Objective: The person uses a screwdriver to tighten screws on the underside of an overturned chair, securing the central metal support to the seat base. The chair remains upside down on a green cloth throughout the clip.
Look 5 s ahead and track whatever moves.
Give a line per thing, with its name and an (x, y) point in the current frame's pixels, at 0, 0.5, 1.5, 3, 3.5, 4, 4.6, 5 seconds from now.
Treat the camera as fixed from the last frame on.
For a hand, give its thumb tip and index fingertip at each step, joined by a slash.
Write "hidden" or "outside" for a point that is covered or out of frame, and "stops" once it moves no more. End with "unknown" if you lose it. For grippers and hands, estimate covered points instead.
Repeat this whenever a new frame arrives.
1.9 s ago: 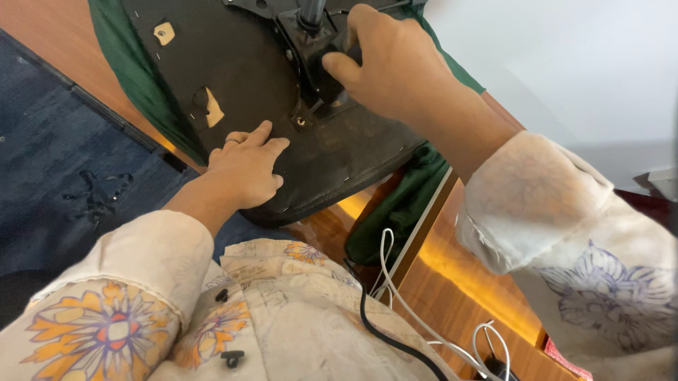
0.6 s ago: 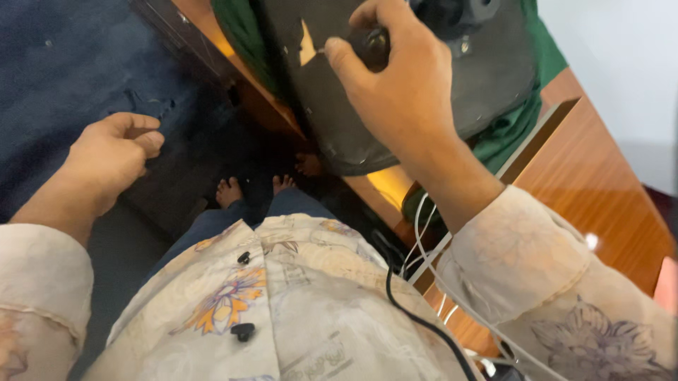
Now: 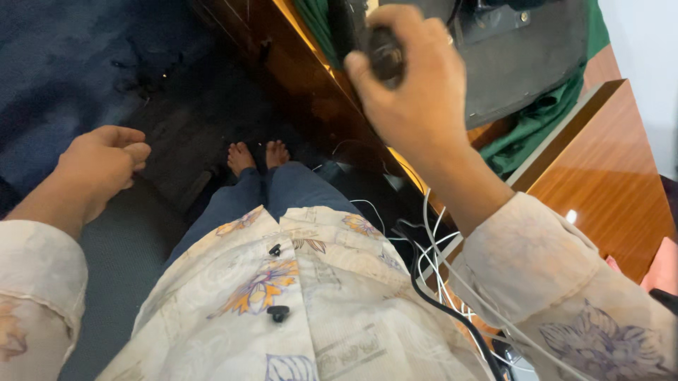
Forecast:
black-handled screwdriver: (382, 55) (420, 58) (385, 68) (405, 36) (370, 67) (378, 71) (358, 74) (435, 46)
small metal screw: (164, 75) (164, 75) (164, 75) hidden hidden hidden (297, 27) (307, 25)
left hand: (144, 147)/(138, 137) (140, 159)/(136, 147) (133, 198)/(123, 185) unknown
right hand: (360, 61)/(378, 21) (390, 64)/(414, 30) (353, 120)/(354, 74) (377, 99)/(343, 45) (355, 117)/(323, 76) (364, 118)/(332, 81) (349, 91)/(364, 51) (434, 37)/(472, 14)

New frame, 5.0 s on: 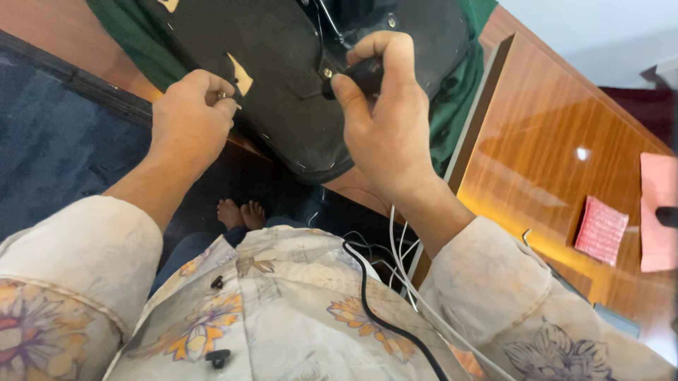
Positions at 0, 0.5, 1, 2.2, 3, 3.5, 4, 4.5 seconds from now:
black-handled screwdriver: (341, 86) (356, 77) (356, 75) (294, 36) (299, 37) (300, 42) stops
small metal screw: (222, 95) (227, 35) (234, 38) (229, 54) (251, 64) (251, 60) (248, 70) (247, 87)
left hand: (231, 102)/(228, 92) (236, 40)/(228, 29) (240, 36)/(242, 27) (242, 61)/(248, 46) (255, 66)/(256, 59) (255, 62)/(258, 51) (254, 72)/(256, 66) (252, 89)/(250, 81)
right hand: (338, 78)/(363, 53) (354, 86)/(378, 58) (355, 85)/(380, 56) (281, 34)/outside (287, 47)/(304, 6) (295, 50)/(313, 15) (291, 60)/(299, 14) (285, 61)/(294, 16)

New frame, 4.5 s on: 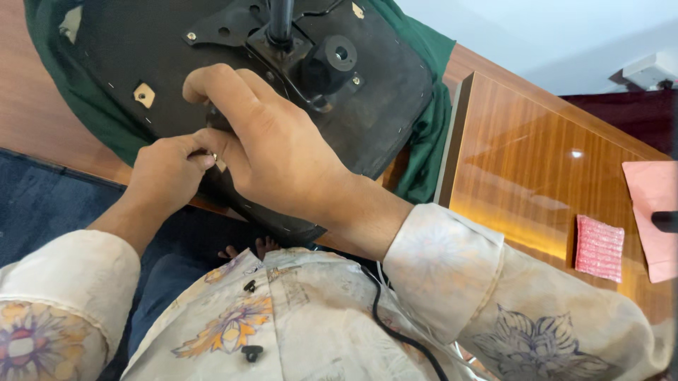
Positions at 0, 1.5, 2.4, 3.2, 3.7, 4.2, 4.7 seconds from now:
black-handled screwdriver: (214, 119) (199, 124) (179, 118) (179, 120) (196, 118) (194, 124) (195, 115)
small metal screw: (212, 156) (205, 161) (205, 164) (198, 158) (203, 165) (200, 167) (199, 169)
left hand: (211, 159)/(209, 151) (217, 161)/(217, 160) (214, 170)/(214, 153) (202, 180)/(200, 145) stops
right hand: (209, 136)/(202, 98) (188, 124)/(168, 80) (163, 112)/(146, 71) (171, 110)/(150, 78) (197, 111)/(174, 77) (197, 117)/(171, 80) (193, 99)/(177, 58)

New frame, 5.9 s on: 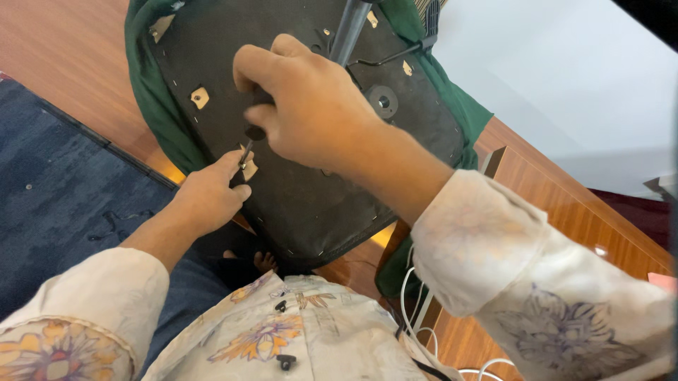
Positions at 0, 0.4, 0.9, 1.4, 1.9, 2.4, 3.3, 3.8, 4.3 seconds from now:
right hand: (252, 112)/(253, 83) (249, 112)/(248, 84) (253, 107)/(258, 82) (241, 111)/(242, 81) (238, 102)/(247, 81) (242, 91)/(258, 73) (234, 115)/(238, 87) (235, 105)/(246, 84) (245, 107)/(247, 77)

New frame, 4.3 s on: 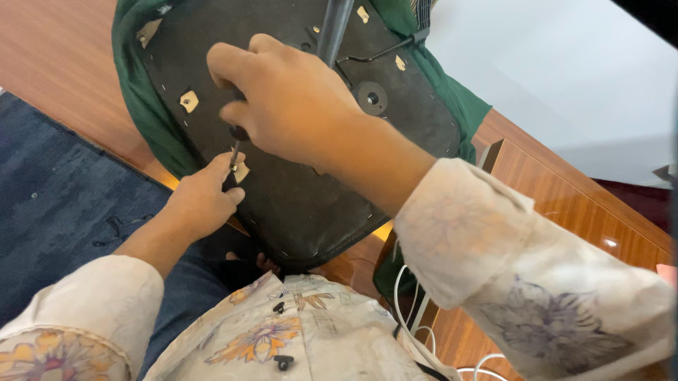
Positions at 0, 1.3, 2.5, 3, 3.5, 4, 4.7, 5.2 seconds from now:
right hand: (231, 112)/(231, 81) (225, 121)/(204, 81) (223, 112)/(229, 75) (226, 115)/(237, 87) (213, 110)/(222, 84) (228, 111)/(241, 81) (235, 129)/(210, 91) (228, 119)/(208, 83)

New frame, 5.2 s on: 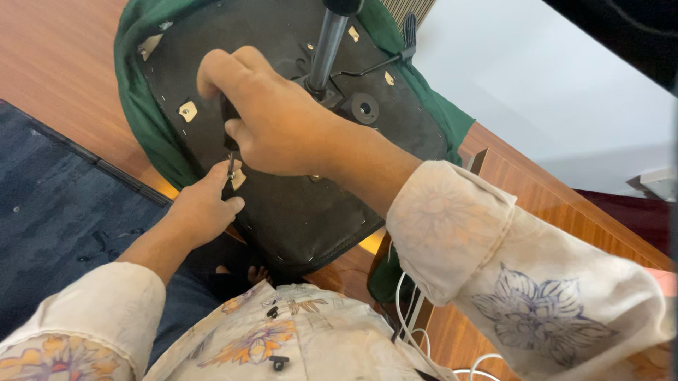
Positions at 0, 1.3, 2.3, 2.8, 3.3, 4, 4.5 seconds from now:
left hand: (240, 204)/(233, 163) (233, 130)/(226, 112) (238, 138)/(229, 124) (233, 135)/(231, 126) (239, 140)/(232, 123) (249, 134)/(238, 124) (245, 132)/(227, 116)
right hand: (229, 126)/(211, 91) (211, 122)/(211, 102) (213, 125)/(217, 96) (205, 124)/(204, 99) (209, 126)/(212, 102) (208, 107)/(222, 84) (222, 118)/(222, 90)

